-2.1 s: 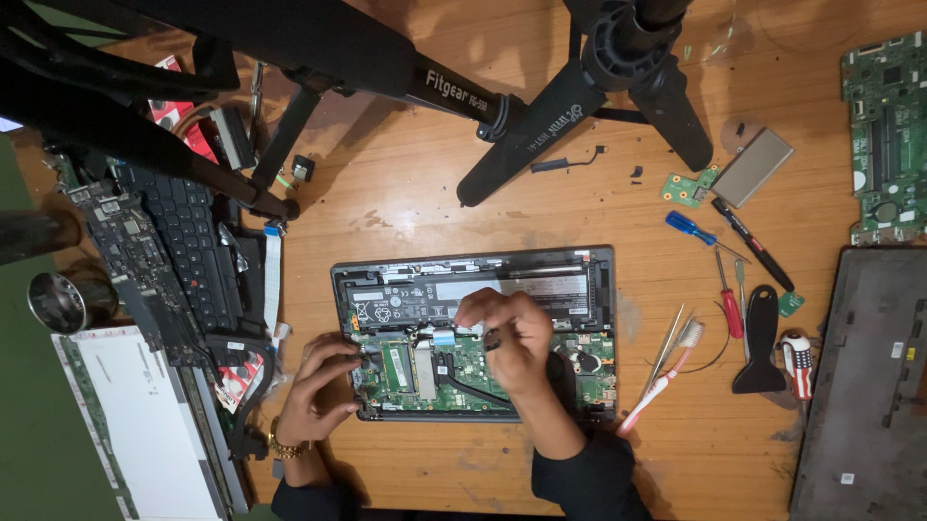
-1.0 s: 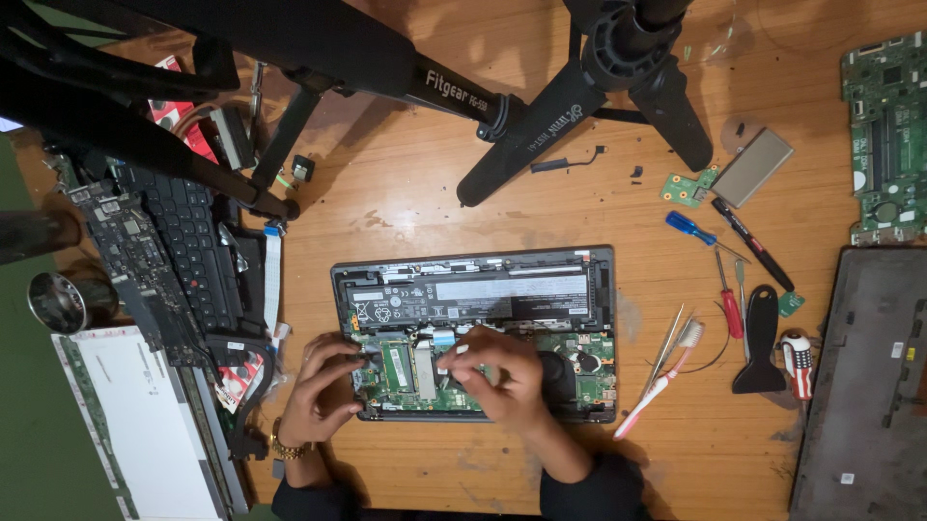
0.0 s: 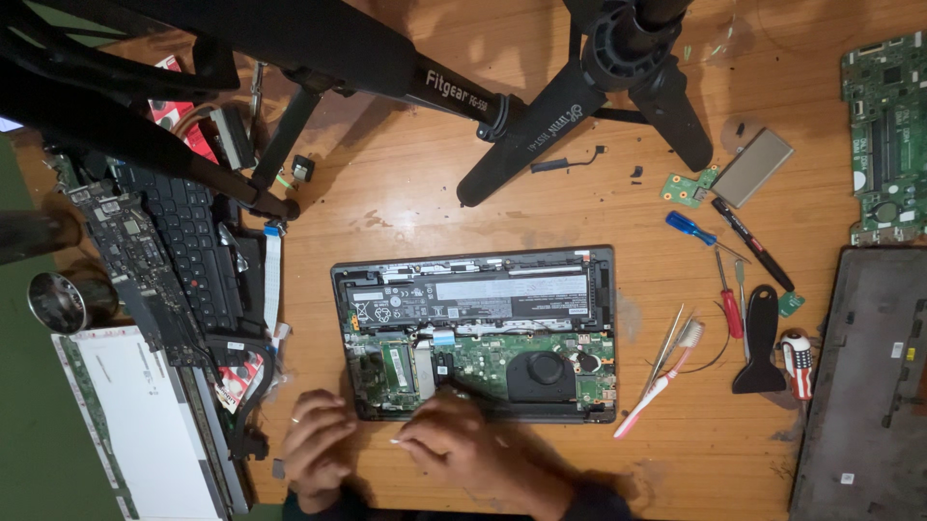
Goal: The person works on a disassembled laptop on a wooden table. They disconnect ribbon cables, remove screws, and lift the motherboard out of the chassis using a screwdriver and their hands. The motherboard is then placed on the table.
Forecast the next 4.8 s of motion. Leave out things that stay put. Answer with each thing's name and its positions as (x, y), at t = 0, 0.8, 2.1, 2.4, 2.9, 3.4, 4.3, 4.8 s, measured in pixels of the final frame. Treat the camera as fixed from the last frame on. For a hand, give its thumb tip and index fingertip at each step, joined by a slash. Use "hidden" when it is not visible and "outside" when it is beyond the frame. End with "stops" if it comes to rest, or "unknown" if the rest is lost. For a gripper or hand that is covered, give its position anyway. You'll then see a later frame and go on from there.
left hand: (358, 463)/(356, 418) (396, 436)/(387, 416) (384, 415)/(381, 423) (389, 419)/(381, 425) stops
right hand: (395, 446)/(402, 442) (395, 438)/(406, 435) (396, 444)/(399, 428) (395, 447)/(398, 425) (398, 449)/(404, 428) (398, 452)/(405, 438) (399, 442)/(405, 421) (404, 440)/(407, 422)

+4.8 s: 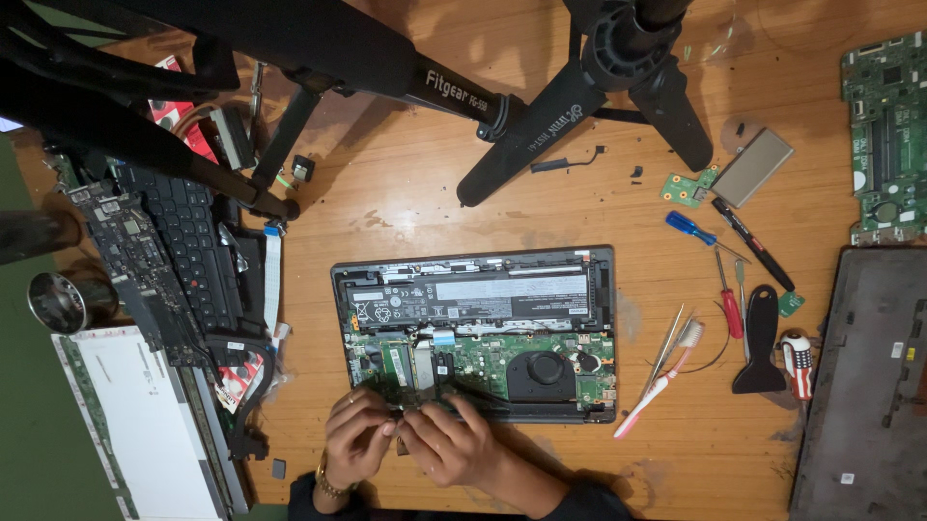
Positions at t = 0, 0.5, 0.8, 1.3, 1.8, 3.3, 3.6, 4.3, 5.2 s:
left hand: (394, 419)/(386, 421) (397, 418)/(388, 420) (396, 417)/(388, 418) (398, 420)/(396, 418) (357, 403)/(356, 392) (384, 407)/(359, 389) (381, 406)/(359, 389) (380, 409)/(359, 390) (371, 404)/(358, 392)
right hand: (404, 440)/(407, 422) (405, 438)/(408, 421) (405, 436)/(408, 421) (403, 436)/(408, 422) (396, 441)/(400, 424) (396, 426)/(397, 410) (399, 433)/(397, 409) (406, 445)/(401, 419) (401, 417)/(392, 397)

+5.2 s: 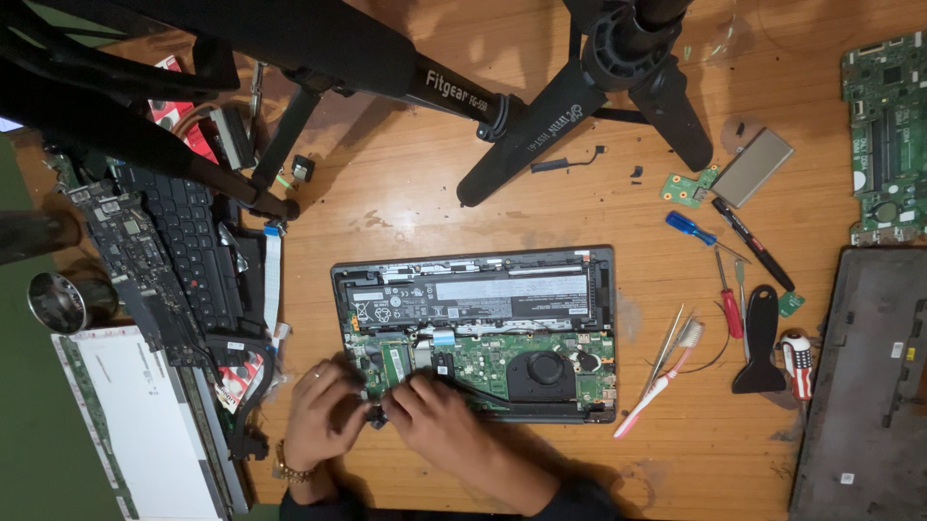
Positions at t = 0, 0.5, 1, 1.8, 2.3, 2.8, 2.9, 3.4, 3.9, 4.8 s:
left hand: (370, 403)/(357, 392) (361, 397)/(355, 393) (378, 431)/(370, 411) (355, 416)/(350, 403) (373, 409)/(367, 391) (382, 416)/(380, 396) (383, 416)/(379, 396) (384, 408)/(377, 394) stops
right hand: (401, 417)/(392, 397) (404, 427)/(394, 409) (407, 430)/(404, 416) (393, 437)/(397, 426) (399, 430)/(395, 418) (398, 426)/(394, 414) (401, 429)/(395, 414) (409, 425)/(396, 402) (402, 421)/(395, 403) (401, 413)/(392, 396)

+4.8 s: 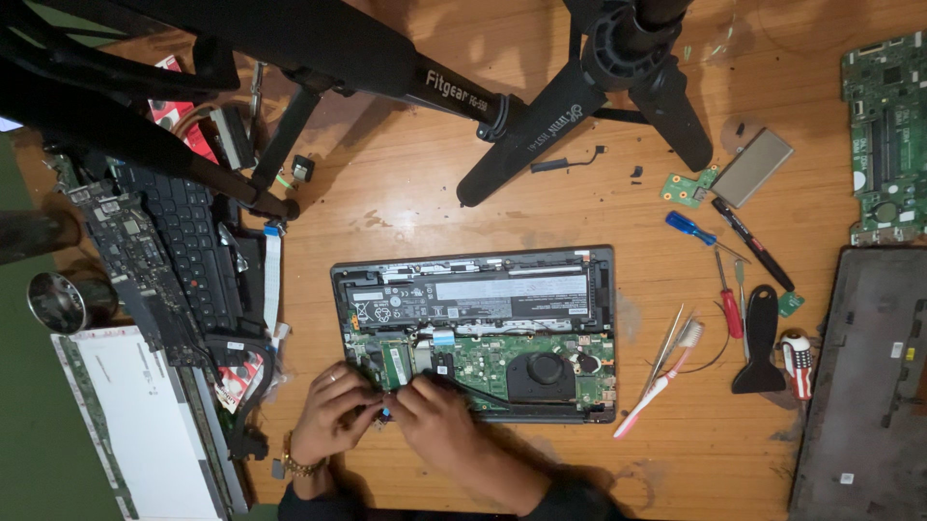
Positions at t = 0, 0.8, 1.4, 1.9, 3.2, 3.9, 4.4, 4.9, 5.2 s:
left hand: (379, 404)/(375, 397) (385, 410)/(382, 394) (383, 415)/(380, 409) (386, 410)/(381, 407) (343, 384)/(340, 380) (381, 423)/(355, 388) (372, 428)/(349, 415) (372, 422)/(357, 385) (374, 432)/(359, 385)
right hand: (401, 412)/(392, 395) (399, 412)/(395, 398) (399, 415)/(393, 395) (398, 420)/(396, 405) (441, 403)/(440, 399) (595, 349)/(602, 338) (588, 344)/(594, 335) (569, 350)/(579, 329) (542, 400)/(564, 332)

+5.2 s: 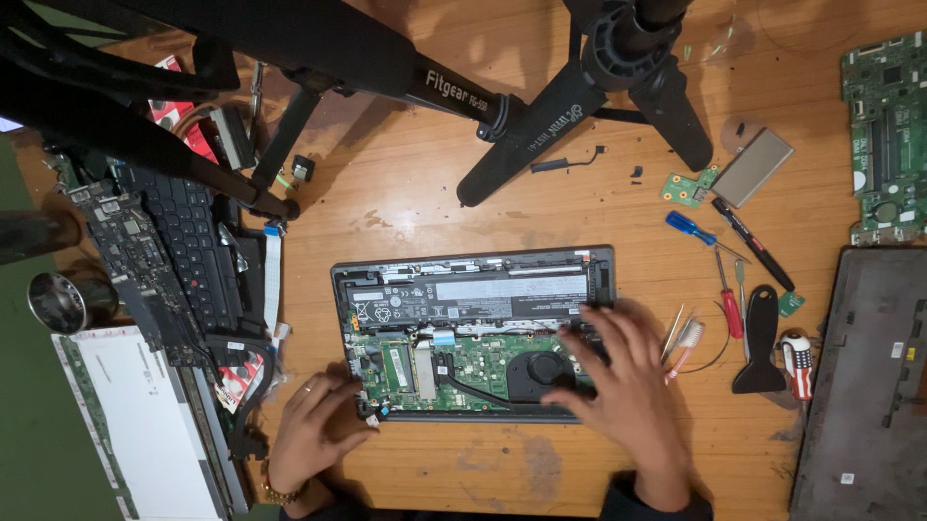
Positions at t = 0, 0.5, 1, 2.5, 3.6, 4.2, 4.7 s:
red and white screwdriver: (800, 373) (800, 373) (800, 373) (800, 373) (800, 373) (780, 372) (753, 464)
left hand: (374, 432)/(359, 385) (369, 430)/(357, 394) (358, 411)/(355, 406) (339, 373)/(337, 369) (368, 377)/(362, 377) (369, 376)/(365, 376) (372, 391)/(369, 390)
right hand: (542, 399)/(564, 331) (554, 427)/(586, 353) (616, 350)/(624, 341) (719, 361)/(724, 367) (867, 384)/(908, 387) (761, 370)/(788, 370) (804, 494)/(809, 461)

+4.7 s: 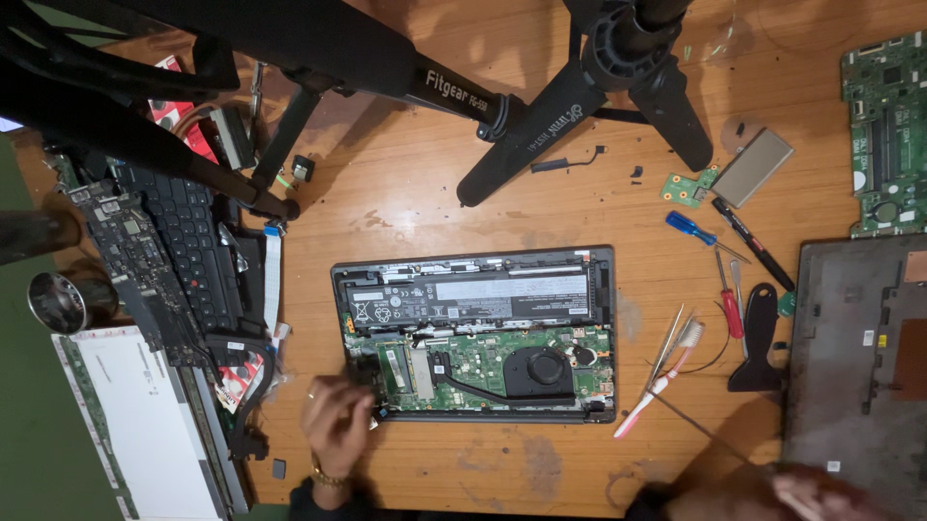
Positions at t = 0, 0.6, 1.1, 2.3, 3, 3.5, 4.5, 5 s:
red and white screwdriver: (753, 463) (667, 480) (650, 483) (641, 484) (643, 487) (633, 487) stops
left hand: (373, 390)/(370, 390) (596, 419)/(613, 405) (565, 435)/(592, 357) (542, 421)/(573, 364) (588, 426)/(604, 422) (600, 430)/(604, 424) (601, 435)/(599, 427) (606, 437)/(599, 425)
right hand: (804, 493)/(809, 460) (698, 513)/(695, 495) (631, 475)/(663, 466) (611, 469)/(619, 451) (609, 463)/(601, 435) (617, 464)/(618, 459) (605, 473)/(612, 460) (606, 470)/(608, 459)

